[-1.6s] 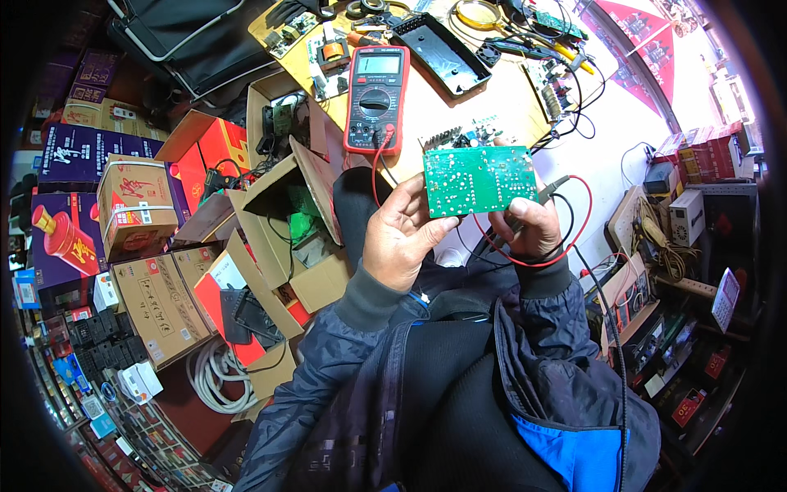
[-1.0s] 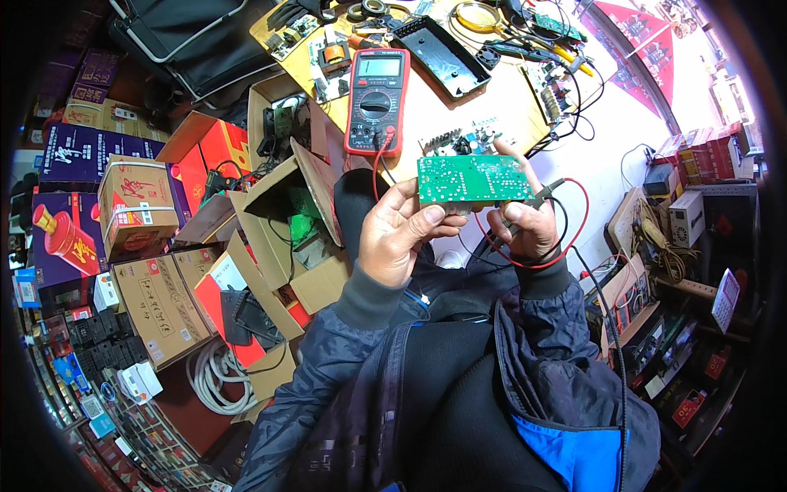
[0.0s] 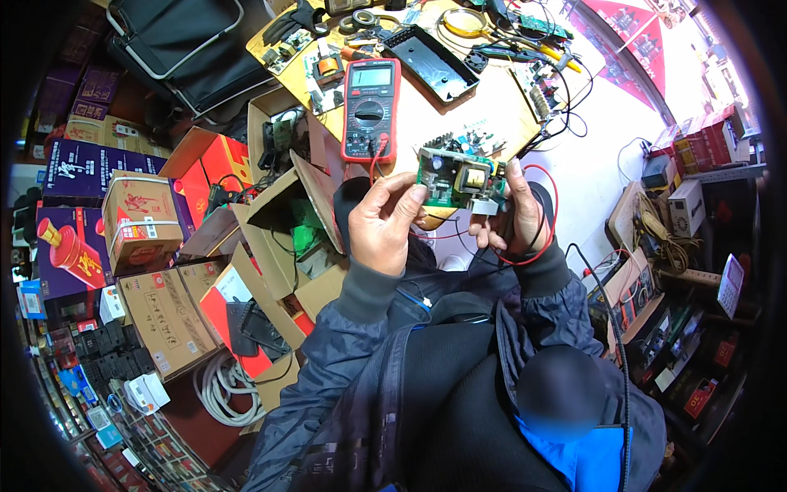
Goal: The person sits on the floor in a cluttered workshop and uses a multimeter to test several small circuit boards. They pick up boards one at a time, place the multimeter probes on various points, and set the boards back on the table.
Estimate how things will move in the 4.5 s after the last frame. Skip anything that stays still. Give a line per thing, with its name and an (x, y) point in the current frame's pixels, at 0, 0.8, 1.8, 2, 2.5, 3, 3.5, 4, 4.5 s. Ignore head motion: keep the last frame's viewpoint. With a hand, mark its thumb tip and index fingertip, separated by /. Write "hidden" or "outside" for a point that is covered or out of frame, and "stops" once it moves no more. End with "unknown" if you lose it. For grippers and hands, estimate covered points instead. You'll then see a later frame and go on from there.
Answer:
green circuit board with transformer: (462, 180) (457, 182) (427, 209) (422, 218) (432, 227) (449, 227) (446, 231) (447, 226) (441, 224)
multimeter probes with red and black leads: (507, 216) (524, 212) (483, 246) (472, 250) (503, 232) (520, 231) (519, 234) (522, 232) (516, 226)
left hand: (418, 190)/(420, 177) (393, 182)/(405, 181) (368, 198)/(381, 190) (370, 201)/(377, 194) (384, 202)/(392, 197) (412, 211)/(415, 197) (412, 212)/(417, 202) (404, 212)/(412, 196) (395, 223)/(402, 195)
right hand: (521, 160)/(472, 189) (497, 193)/(467, 204) (447, 255)/(440, 235) (439, 265)/(433, 245) (469, 234)/(459, 229) (490, 232)/(476, 241) (489, 235)/(473, 243) (490, 236)/(472, 235) (486, 232)/(467, 225)

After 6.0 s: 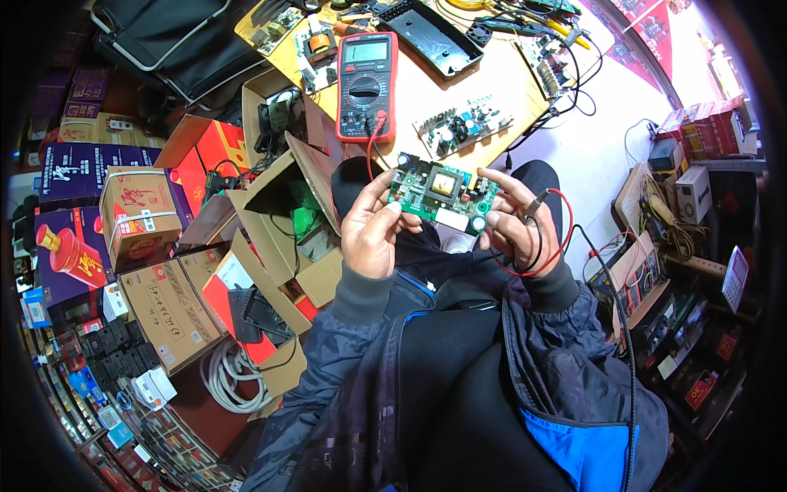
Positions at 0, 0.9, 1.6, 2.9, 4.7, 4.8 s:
green circuit board with transformer: (443, 194) (447, 198) (455, 182) (448, 183) (482, 131) (486, 118)
multimeter probes with red and black leads: (532, 209) (537, 213) (528, 198) (526, 193) (554, 148) (555, 141)
left hand: (391, 203)/(393, 170) (390, 209)/(397, 179) (406, 196)/(407, 193) (399, 197)/(399, 193) (437, 166)/(433, 129) (437, 149)/(435, 118)
right hand: (496, 218)/(480, 176) (503, 219)/(487, 173) (503, 182)/(490, 193) (512, 178)/(483, 194) (550, 129)/(502, 137) (554, 117)/(504, 127)

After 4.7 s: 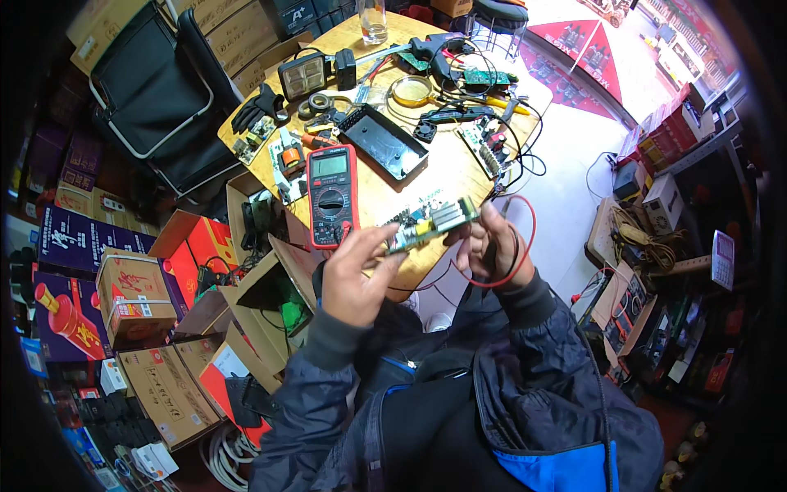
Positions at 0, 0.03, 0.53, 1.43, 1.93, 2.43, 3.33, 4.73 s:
green circuit board with transformer: (430, 226) (431, 215) (399, 151) (390, 152) stops
multimeter probes with red and black leads: (499, 224) (499, 218) (506, 230) (436, 159) (454, 174) stops
left hand: (395, 264)/(389, 233) (394, 249)/(389, 222) (380, 161)/(381, 160) (358, 226)/(344, 201) (397, 281)/(397, 290) (399, 275)/(394, 290) (415, 290)/(407, 303) (445, 279)/(434, 280)
right hand: (489, 211)/(452, 225) (491, 199)/(452, 216) (503, 202)/(472, 203) (449, 151)/(461, 122) (575, 179)/(567, 177) (587, 215)/(577, 224) (556, 212)/(555, 210) (426, 206)/(418, 204)

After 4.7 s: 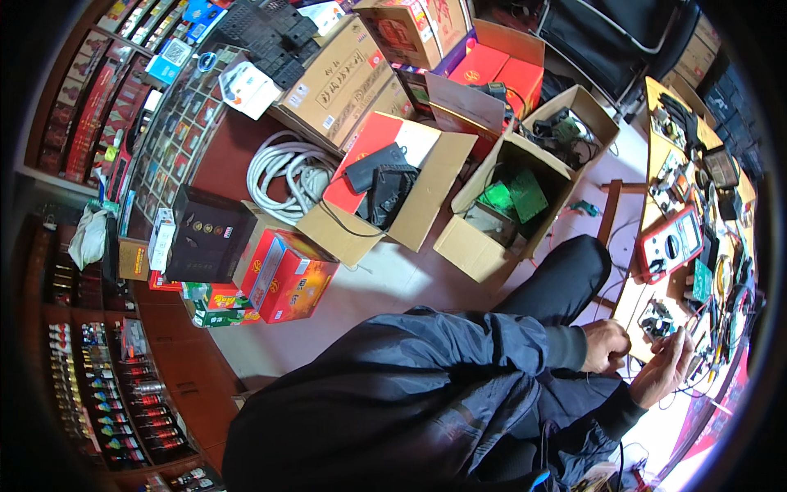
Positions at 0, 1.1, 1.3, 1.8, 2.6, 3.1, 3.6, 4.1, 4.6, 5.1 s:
orange power cord with green end: (585, 210) (585, 210) (585, 210) (585, 210) (585, 210) (585, 210) (585, 210) (585, 231) (608, 221) (621, 201)
left hand: (616, 366)/(614, 356) (597, 321)/(593, 311) (594, 329)/(595, 320) (607, 332)/(594, 327) (613, 255)/(609, 250) (547, 265)/(554, 263) (542, 294)/(545, 276) (551, 291)/(545, 288) (568, 248)/(567, 254) (581, 240)/(584, 239)
right hand: (682, 338)/(680, 328) (605, 372)/(605, 370) (603, 378)/(606, 374) (591, 402)/(589, 400) (561, 416)/(562, 413) (618, 423)/(613, 419) (655, 423)/(642, 423) (628, 402)/(616, 406) (568, 316)/(576, 297) (599, 187)/(598, 195)

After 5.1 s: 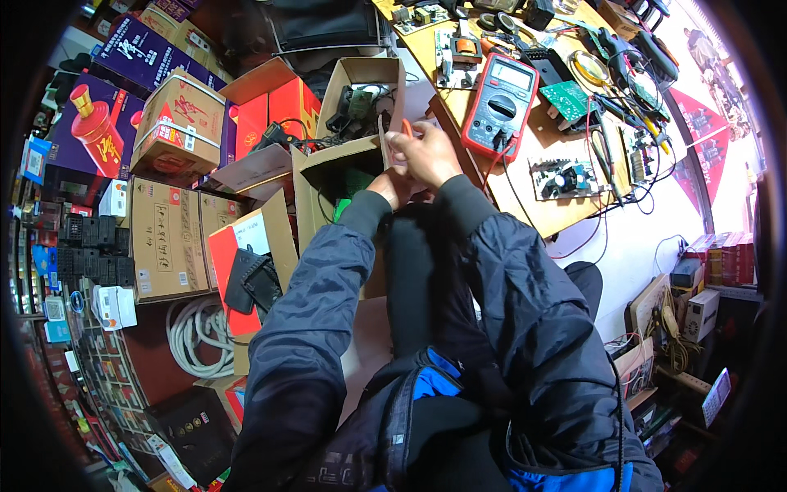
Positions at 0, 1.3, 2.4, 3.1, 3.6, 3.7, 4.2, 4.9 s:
orange power cord with green end: (407, 129) (417, 173) (602, 337) (554, 262) hidden hidden hidden (591, 271)
left hand: (428, 185)/(433, 179) (438, 202)/(452, 190) (528, 342)/(531, 334) (454, 236)/(448, 240) (479, 243)/(474, 219) (484, 241)/(479, 217) (486, 243)/(479, 212) (507, 304)/(502, 300)
right hand: (391, 134)/(402, 138) (457, 218)/(448, 190) (539, 301)/(526, 297) (534, 252)/(541, 254) (520, 214)/(525, 214) (518, 212)/(523, 212) (512, 239)/(515, 241) (541, 291)/(538, 283)

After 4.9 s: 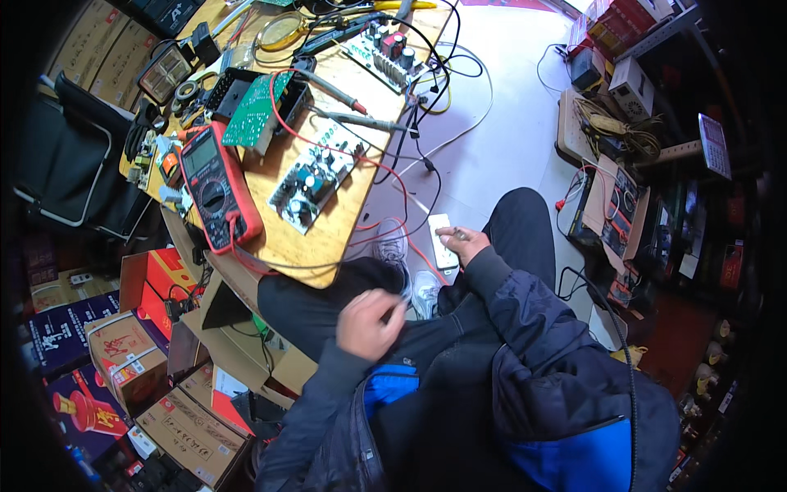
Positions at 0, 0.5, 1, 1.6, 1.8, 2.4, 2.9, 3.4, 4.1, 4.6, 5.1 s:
orange power cord with green end: (412, 244) (442, 275) (445, 274) (446, 275) (446, 276) (448, 278) (434, 262) (393, 218) (334, 225) (398, 239) (406, 363)
white power strip: (443, 241) (430, 239) (434, 233) (439, 239) (437, 239) (437, 241) (432, 220) hidden hidden (392, 207) (392, 207)
left hand: (399, 302)/(393, 303) (426, 229)/(436, 228) (421, 218)/(436, 217) (433, 225)/(438, 216) (430, 225)/(438, 219) (432, 227)/(440, 221) (425, 232)/(412, 224) (438, 271)/(432, 266) (437, 268)/(434, 264) (429, 283)/(418, 287) (311, 301)/(306, 327)
right hand: (442, 239)/(436, 233) (457, 245)/(457, 223) (455, 243)/(457, 238) (453, 244)/(456, 245) (452, 244)/(454, 245) (445, 247)/(449, 247) (446, 222)/(439, 219) (457, 198)/(447, 193) (422, 222)/(417, 207) (421, 271)/(420, 267) (419, 216)/(410, 231)

